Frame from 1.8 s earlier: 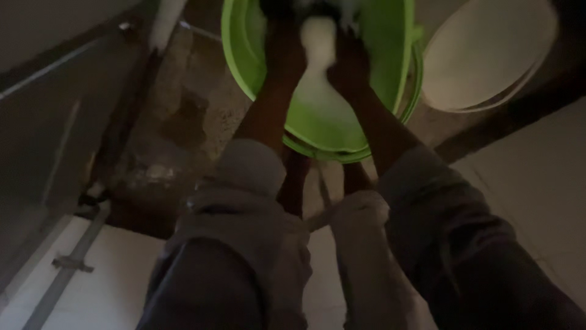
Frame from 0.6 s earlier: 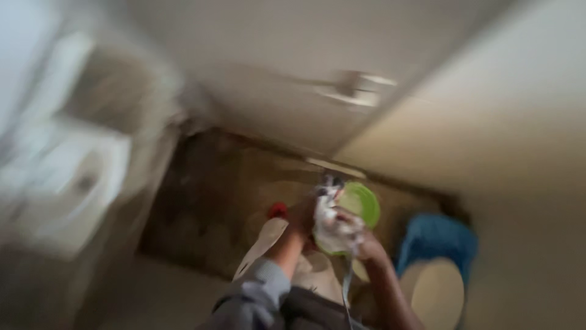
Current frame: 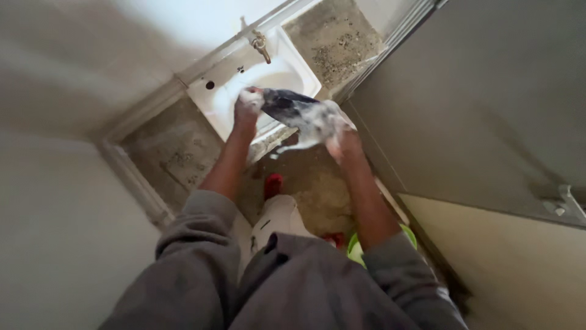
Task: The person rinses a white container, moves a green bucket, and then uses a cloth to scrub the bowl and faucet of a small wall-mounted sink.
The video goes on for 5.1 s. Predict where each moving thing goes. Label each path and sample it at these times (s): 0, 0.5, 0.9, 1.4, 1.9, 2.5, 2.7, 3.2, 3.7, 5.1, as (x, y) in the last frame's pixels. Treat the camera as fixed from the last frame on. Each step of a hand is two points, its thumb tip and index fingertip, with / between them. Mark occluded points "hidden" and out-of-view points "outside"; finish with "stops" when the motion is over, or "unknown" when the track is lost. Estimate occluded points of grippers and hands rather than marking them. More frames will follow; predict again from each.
dark blue soapy cloth: (300, 114) (280, 84) (274, 82) (292, 63) (292, 57) (279, 67) (283, 45) (247, 78) (238, 63) (265, 31)
left hand: (263, 96)/(260, 92) (245, 110)/(244, 100) (237, 110)/(241, 95) (238, 104)/(239, 98) (228, 98)/(233, 90) (214, 95)/(213, 91) (210, 98)/(211, 90) (222, 102)/(220, 97) (223, 106)/(221, 104) (217, 106)/(216, 102)
right hand: (328, 113)/(325, 96) (272, 114)/(269, 98) (283, 99)/(275, 85) (288, 88)/(281, 76) (282, 81)/(278, 64) (290, 94)/(276, 79) (285, 71)/(272, 59) (245, 90)/(247, 77) (247, 73)/(245, 54) (259, 63)/(255, 32)

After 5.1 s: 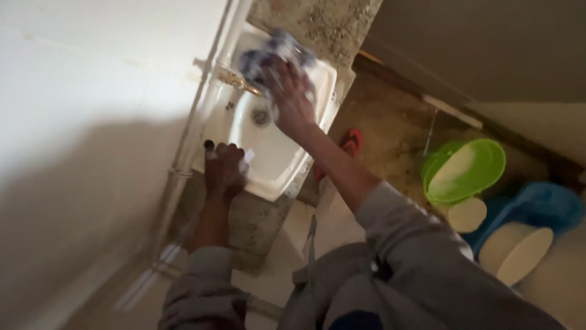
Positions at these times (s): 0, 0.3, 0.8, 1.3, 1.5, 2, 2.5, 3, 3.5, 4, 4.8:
dark blue soapy cloth: (273, 60) (309, 89) (258, 108) (264, 89) (247, 109) (277, 82) (262, 146) (280, 134) (281, 148) (281, 159) (270, 155)
left hand: (243, 161)/(242, 156) (243, 157)/(240, 156) (249, 160)/(248, 152) (251, 165)/(248, 160) (253, 163)/(248, 159) (260, 160)/(257, 157) (258, 165)/(258, 155) (263, 161)/(261, 157) (260, 161)/(266, 145) (262, 160)/(259, 152) (259, 161)/(258, 152)
right hand: (276, 99)/(263, 67) (301, 141)/(302, 109) (251, 141)/(251, 119) (265, 102)/(274, 84) (260, 97)/(251, 100) (272, 92)/(290, 73) (267, 142)/(265, 134) (281, 152)/(276, 132) (283, 166)/(277, 152) (266, 199)/(265, 178) (265, 185)/(265, 164)

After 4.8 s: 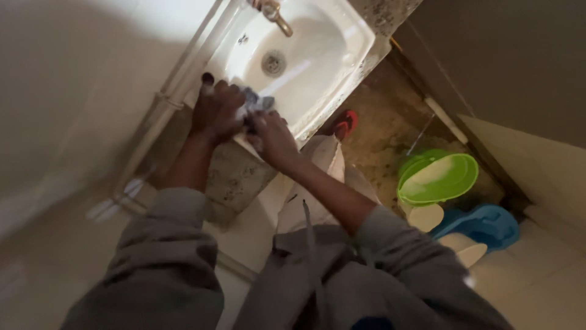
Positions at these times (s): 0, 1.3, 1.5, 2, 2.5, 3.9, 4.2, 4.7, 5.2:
dark blue soapy cloth: (255, 105) (234, 67) (230, 74) (229, 76) (277, 101) (285, 85) (273, 61) (273, 54) (269, 63)
left hand: (242, 111)/(241, 101) (214, 111)/(199, 107) (217, 105)/(200, 102) (213, 115)/(193, 117) (213, 102)/(190, 103) (224, 90)/(198, 90) (230, 92)/(206, 92) (221, 89)/(195, 90) (227, 94)/(197, 92)
right hand: (249, 139)/(249, 115) (230, 96)/(225, 87) (230, 100)/(221, 81) (249, 84)/(236, 76) (289, 81)/(280, 88) (279, 74)/(284, 67) (276, 52)/(284, 43) (296, 59)/(276, 35) (290, 42)/(285, 50)

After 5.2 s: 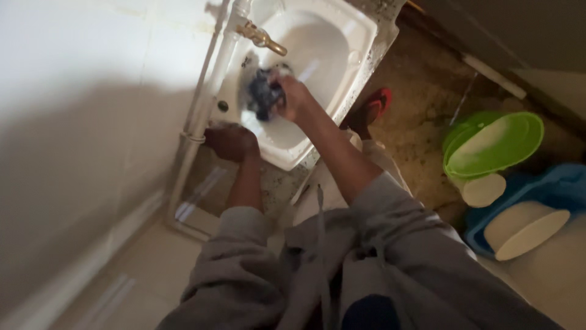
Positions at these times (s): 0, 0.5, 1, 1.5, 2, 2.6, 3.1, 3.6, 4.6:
dark blue soapy cloth: (264, 92) (253, 102) (254, 81) (249, 39) (259, 50) (312, 50) (321, 54) (298, 98) (287, 117)
left hand: (231, 126)/(205, 130) (225, 130)/(201, 133) (230, 129)/(202, 136) (226, 122)/(202, 128) (229, 138)/(214, 142) (229, 132)/(217, 135) (225, 127)/(218, 133) (226, 128)/(214, 130) (277, 120)/(277, 116)
right hand: (278, 69)/(275, 77) (247, 96)/(242, 66) (250, 80)/(254, 60) (245, 70)/(243, 60) (242, 66)/(228, 54) (314, 82)/(327, 44) (345, 67)/(338, 45) (304, 90)/(299, 74) (296, 131)/(294, 123)

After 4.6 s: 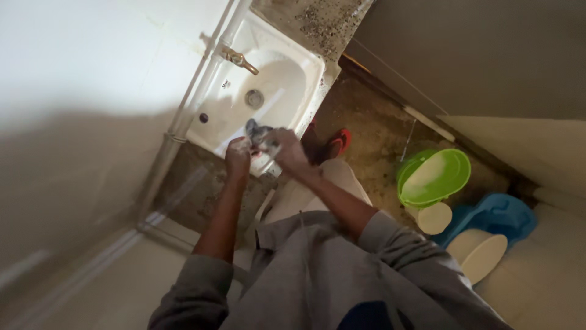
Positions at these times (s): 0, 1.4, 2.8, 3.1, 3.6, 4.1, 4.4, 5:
dark blue soapy cloth: (259, 136) (251, 120) (239, 136) (229, 123) (266, 120) (284, 110) (302, 114) (279, 102)
left hand: (250, 138)/(250, 135) (247, 136)/(242, 133) (219, 159)/(213, 150) (191, 147)/(189, 136) (274, 142)/(268, 128) (291, 125)/(282, 101) (309, 137)/(308, 114) (293, 133)/(288, 108)
right hand: (267, 148)/(266, 141) (265, 120)/(264, 113) (260, 126)/(249, 114) (276, 98)/(264, 96) (288, 112)/(287, 108) (362, 179)/(362, 176) (353, 175)/(351, 173) (350, 178)/(348, 175)

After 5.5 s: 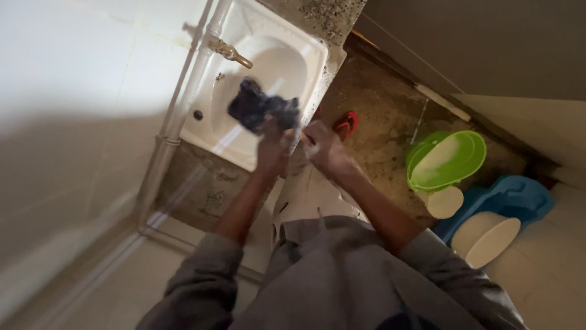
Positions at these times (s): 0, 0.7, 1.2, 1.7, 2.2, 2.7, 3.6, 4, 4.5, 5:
dark blue soapy cloth: (262, 109) (255, 125) (267, 117) (276, 100) (283, 107) (250, 117) (244, 47) (229, 47) (248, 46) (244, 53)
left hand: (289, 131)/(273, 117) (217, 145)/(215, 147) (218, 150)/(218, 153) (249, 128)/(244, 129) (236, 137)/(233, 135) (223, 123)/(219, 127) (217, 126)/(213, 126) (218, 125)/(212, 125) (216, 126)/(210, 127) (208, 127)/(203, 128)
right hand: (306, 140)/(305, 139) (264, 166)/(256, 147) (253, 157)/(259, 141) (292, 128)/(299, 108) (337, 61)/(343, 40) (271, 137)/(267, 122) (253, 53)/(240, 22) (221, 40)/(215, 21) (262, 22)/outside (264, 31)/(252, 13)

